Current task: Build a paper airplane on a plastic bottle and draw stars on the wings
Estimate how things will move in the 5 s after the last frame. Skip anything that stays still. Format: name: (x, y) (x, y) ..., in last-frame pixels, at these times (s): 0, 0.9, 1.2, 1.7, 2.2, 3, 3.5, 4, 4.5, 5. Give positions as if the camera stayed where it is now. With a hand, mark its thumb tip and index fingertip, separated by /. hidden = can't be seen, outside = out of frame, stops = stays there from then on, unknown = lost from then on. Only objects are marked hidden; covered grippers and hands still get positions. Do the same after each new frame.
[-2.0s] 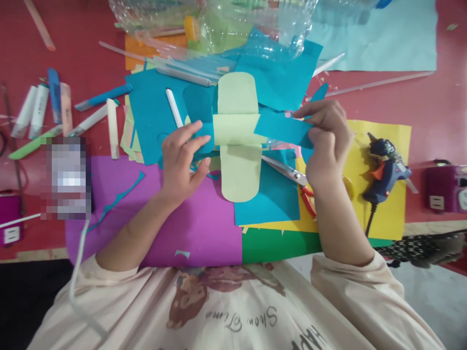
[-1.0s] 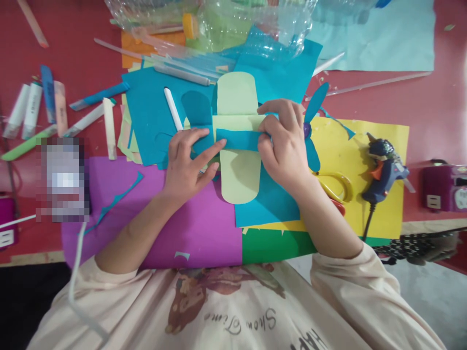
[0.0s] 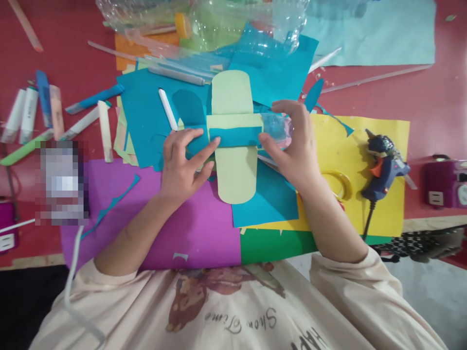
left hand: (212, 164)/(220, 141) (231, 173)/(231, 141) (231, 172)/(232, 140) (227, 171)/(231, 140) (213, 175)/(204, 191) (230, 175)/(231, 137) (226, 171)/(231, 136) (220, 170)/(227, 138) (229, 178)/(237, 145) (212, 171)/(212, 129)
right hand: (261, 136)/(266, 113) (241, 140)/(255, 110) (241, 139)/(255, 108) (252, 137)/(260, 107) (261, 147)/(257, 150) (247, 160)/(229, 146) (242, 162)/(232, 151) (264, 145)/(256, 127) (247, 144)/(259, 115) (257, 140)/(259, 115)

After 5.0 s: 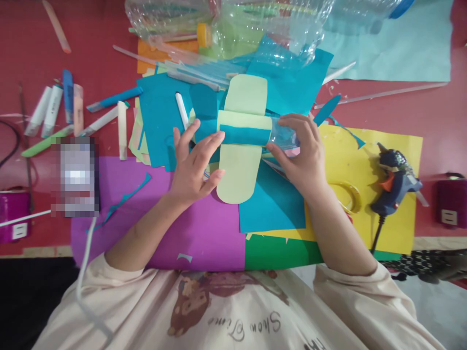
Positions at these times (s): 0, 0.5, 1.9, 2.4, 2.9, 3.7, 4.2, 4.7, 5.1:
red and yellow scissors: (339, 195) (339, 195) (300, 181) (326, 172) (339, 156) (344, 162) stops
bright blue marker: (115, 99) (115, 99) (129, 90) (84, 55) (71, 160) (249, 170) (266, 178) (282, 166) (293, 157)
translucent bluish marker cap: (92, 107) (92, 107) hidden hidden (118, 198) (229, 173) (202, 159) (174, 145) (157, 126)
cream marker: (123, 130) (123, 130) (131, 134) (126, 133) stops
left hand: (224, 175)/(228, 134) (223, 176)/(230, 141) (131, 107)/(125, 90) (92, 89)/(77, 63) (106, 175)/(91, 155) (241, 178)/(237, 171) (240, 182)/(236, 184) (151, 142)/(169, 135) (157, 135)/(159, 117)
right hand: (269, 147)/(273, 122) (276, 144)/(277, 121) (290, 183)/(292, 168) (317, 172)/(316, 164) (329, 158)/(329, 155) (266, 151)/(240, 163) (249, 171)/(248, 178) (276, 156)/(271, 164) (289, 147)/(278, 153)

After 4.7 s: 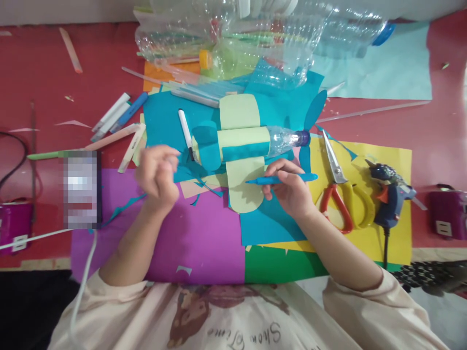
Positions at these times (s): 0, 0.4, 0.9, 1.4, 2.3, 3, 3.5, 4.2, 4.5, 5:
bright blue marker: (281, 179) (291, 171) (291, 165) (292, 161) (284, 174) (269, 178) (260, 181) (258, 181) (261, 180) (266, 180)
translucent bluish marker cap: (177, 158) (162, 142) stops
left hand: (157, 158)/(173, 150) (163, 152)/(166, 135) (236, 188)/(245, 169) (184, 168)/(200, 158) (232, 192)/(235, 167) stops
right hand: (274, 171)/(270, 178) (286, 162)/(277, 168) (300, 148)/(264, 152) (302, 144)/(266, 151) (278, 166)/(258, 167) (253, 174)/(249, 178) (239, 182)/(241, 180) (239, 182)/(240, 182) (243, 181)/(244, 180) (248, 181)/(250, 181)

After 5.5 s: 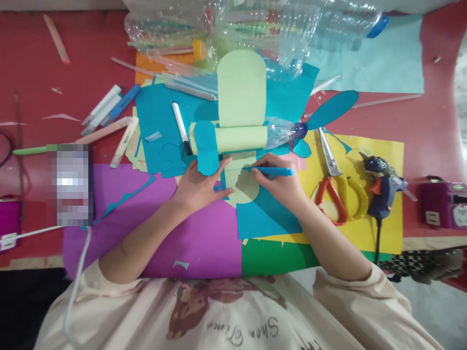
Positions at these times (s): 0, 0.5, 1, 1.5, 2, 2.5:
bright blue marker: (270, 171) (280, 167) (276, 169) (277, 167) (275, 161) (265, 167)
translucent bluish marker cap: (153, 136) (153, 136) (153, 136) (156, 139) (167, 133) (223, 175)
left hand: (228, 188)/(229, 159) (228, 187)/(229, 159) (214, 177)/(214, 182) (161, 140)/(157, 138) (168, 131)/(164, 133) (223, 176)/(219, 174)
right hand: (254, 172)/(256, 173) (263, 169)/(268, 172) (255, 166)/(252, 169) (258, 162)/(254, 168) (269, 158)/(260, 159) (265, 164)/(258, 165)

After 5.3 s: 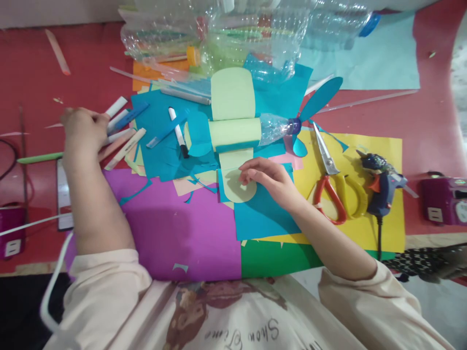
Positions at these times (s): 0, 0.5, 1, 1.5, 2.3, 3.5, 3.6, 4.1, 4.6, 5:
white marker with brown end: (114, 109) (120, 71) (255, 190) (264, 166) (248, 174) (273, 166) (274, 166) (299, 165) (273, 176) (282, 175)
clear marker cap: hidden hidden (230, 194) (187, 176) (149, 175) stops
white marker with gray end: (117, 120) (113, 122) (108, 126) stops
left hand: (104, 116)/(101, 123) (118, 103)/(126, 108) (230, 196)/(233, 199) (198, 174)/(201, 174) (237, 201)/(249, 195) (234, 203)/(245, 198) (234, 203)/(245, 198) (236, 204)/(245, 199) (234, 207)/(241, 199) (228, 207)/(234, 200)
right hand: (247, 169)/(240, 173) (242, 179)/(234, 175) (239, 189)/(220, 184) (277, 149)/(258, 165) (234, 174)/(238, 174) (261, 162)/(268, 171) (262, 162)/(270, 171) (282, 153)/(277, 163) (264, 170)/(252, 167) (262, 169)/(268, 172)

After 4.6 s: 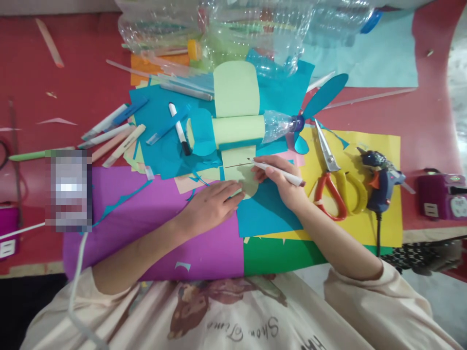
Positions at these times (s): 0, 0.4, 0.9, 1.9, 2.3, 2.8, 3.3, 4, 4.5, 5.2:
white marker with brown end: (278, 172) (286, 171) (284, 171) (283, 171) (282, 176) (279, 180) (275, 187) (272, 195) (263, 207) (273, 195)
left hand: (236, 204)/(243, 196) (230, 205)/(235, 197) (228, 204)/(232, 199) (227, 203)/(229, 200) (226, 201)/(230, 195) (225, 204)/(234, 194) (224, 201)/(231, 191) (223, 201)/(232, 194) stops
right hand: (267, 167)/(254, 164) (264, 166)/(270, 169) (266, 168)/(269, 170) (267, 169)/(270, 171) (264, 173)/(266, 176) (261, 176)/(265, 178) (256, 182)/(260, 183) (254, 190)/(260, 195) (244, 201)/(250, 208) (251, 192)/(252, 194)

